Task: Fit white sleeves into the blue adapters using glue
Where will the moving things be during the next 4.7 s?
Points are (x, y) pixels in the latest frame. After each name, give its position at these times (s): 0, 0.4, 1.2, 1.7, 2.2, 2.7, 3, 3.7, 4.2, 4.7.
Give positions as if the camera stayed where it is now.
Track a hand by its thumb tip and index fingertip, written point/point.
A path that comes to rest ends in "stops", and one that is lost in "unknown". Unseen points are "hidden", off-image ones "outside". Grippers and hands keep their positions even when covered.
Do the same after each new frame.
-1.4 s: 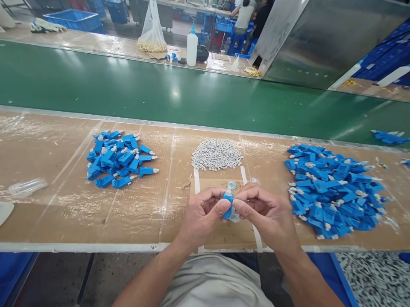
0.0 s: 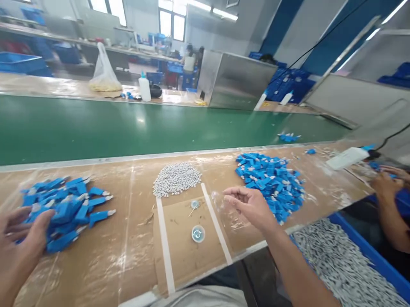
blue adapter: hidden hidden (213, 183) (195, 217) (175, 226) (174, 229) (179, 234) (183, 241) stops
thin wooden glue stick: hidden hidden hidden hidden (200, 228) (199, 237) (206, 230) (187, 229) (188, 230) (199, 228)
right hand: (226, 193)/(224, 192) (234, 150)/(235, 146) (216, 193)/(213, 188) (203, 225)/(193, 229) (203, 230)/(200, 227) (201, 236)/(197, 237) (211, 222)/(210, 226) (196, 226)/(192, 229) (195, 228)/(191, 231) (206, 224)/(204, 224)

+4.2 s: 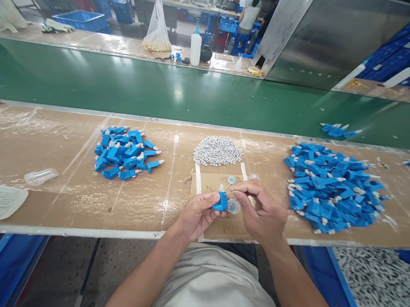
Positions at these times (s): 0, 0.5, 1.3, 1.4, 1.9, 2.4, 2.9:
blue adapter: (220, 201) (218, 201) (210, 199) (211, 199) (208, 199) (216, 190) (216, 192)
thin wooden glue stick: (229, 193) (239, 196) hidden hidden hidden hidden hidden
left hand: (222, 195)/(226, 201) (219, 195)/(223, 199) (208, 192)/(214, 197) (209, 192)/(215, 198) (206, 191)/(212, 197) (214, 182)/(221, 187) (216, 186)/(223, 186)
right hand: (237, 194)/(233, 194) (247, 194)/(245, 193) (210, 164)/(207, 170) (210, 164)/(206, 170) (207, 163)/(208, 167) (228, 180)/(227, 186) (224, 182)/(222, 188)

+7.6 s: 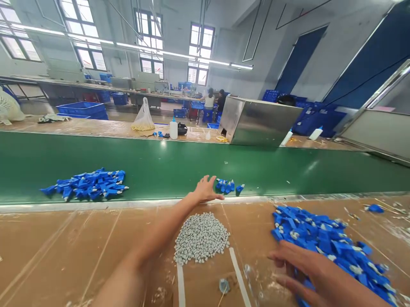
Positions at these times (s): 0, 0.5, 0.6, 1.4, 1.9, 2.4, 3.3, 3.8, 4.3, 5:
handful of blue adapters: (227, 187) (231, 193) (234, 192) (284, 222) hidden hidden hidden hidden hidden hidden
left hand: (220, 188)/(215, 178) (232, 200)/(231, 189) (233, 201)/(231, 193) (287, 227)/(283, 221) (297, 228)/(286, 215) outside outside (323, 278)/(312, 263) outside outside
right hand: (274, 269)/(265, 259) (238, 197)/(236, 190) (234, 194)/(233, 190) (290, 221)/(281, 211) outside (341, 303)/(333, 299) outside/(361, 305) outside/(395, 304) outside outside

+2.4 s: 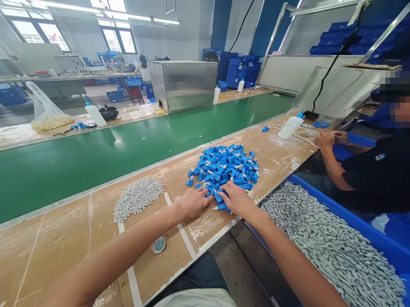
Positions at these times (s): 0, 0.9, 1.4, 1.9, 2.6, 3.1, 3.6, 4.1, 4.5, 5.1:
thin wooden glue stick: hidden hidden hidden hidden hidden hidden (165, 244) (163, 244) (151, 251) (142, 260)
blue adapter: hidden hidden hidden hidden (196, 244) (160, 292) (136, 291) (137, 278) (144, 273) (143, 275)
left hand: (207, 206)/(209, 203) (207, 212)/(208, 210) (198, 184)/(199, 179) (204, 208)/(207, 196) (177, 242)/(194, 228) (153, 298)/(169, 284) (129, 287)/(146, 279) (131, 272)/(150, 266) (138, 267)/(155, 261) (139, 268)/(156, 261)
right hand: (220, 193)/(218, 193) (226, 200)/(231, 188) (244, 184)/(249, 180) (237, 192)/(238, 190) (201, 249)/(197, 240) (179, 258)/(177, 250) (161, 244)/(160, 246) (166, 238)/(168, 242) (158, 241)/(156, 243) (152, 255)/(145, 258)

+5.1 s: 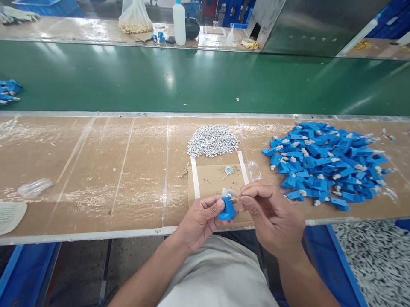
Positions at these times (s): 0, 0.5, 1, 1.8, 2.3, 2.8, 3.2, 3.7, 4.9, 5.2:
blue adapter: (226, 208) (223, 210) (208, 201) (206, 207) (206, 204) (205, 199) (226, 188) (226, 194) (220, 192) (221, 196)
small white sleeve: hidden hidden hidden hidden hidden hidden (241, 173) (238, 184) (228, 184) (228, 188)
left hand: (227, 201)/(238, 203) (226, 201)/(233, 203) (207, 193)/(216, 197) (202, 199)/(214, 202) unknown
right hand: (246, 198)/(243, 198) (247, 197)/(244, 199) (237, 194)/(234, 194) (209, 156)/(207, 159) unknown

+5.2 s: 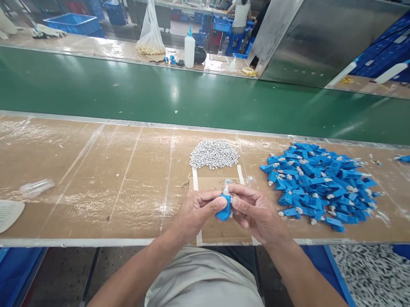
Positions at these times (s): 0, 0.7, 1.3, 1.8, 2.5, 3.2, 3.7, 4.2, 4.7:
blue adapter: (224, 206) (215, 207) (215, 212) (213, 209) (210, 209) (210, 209) (211, 209) (214, 200) (220, 202)
small white sleeve: (231, 199) (222, 200) (222, 205) (220, 202) (219, 204) (218, 205) (217, 199) (216, 193) (218, 194)
left hand: (226, 199)/(235, 213) (215, 199)/(224, 208) (216, 203)/(223, 212) (214, 201)/(222, 210) (214, 200)/(213, 212) (214, 200)/(210, 214) (219, 200)/(211, 214) (211, 193)/(219, 190) (213, 194)/(222, 190)
right hand: (234, 199)/(226, 190) (231, 201)/(217, 191) (230, 204)/(218, 196) (226, 202)/(217, 196) (221, 207)/(212, 200) (221, 206)/(210, 198) (218, 203)/(209, 198) (231, 210)/(228, 190) (220, 218)/(225, 199)

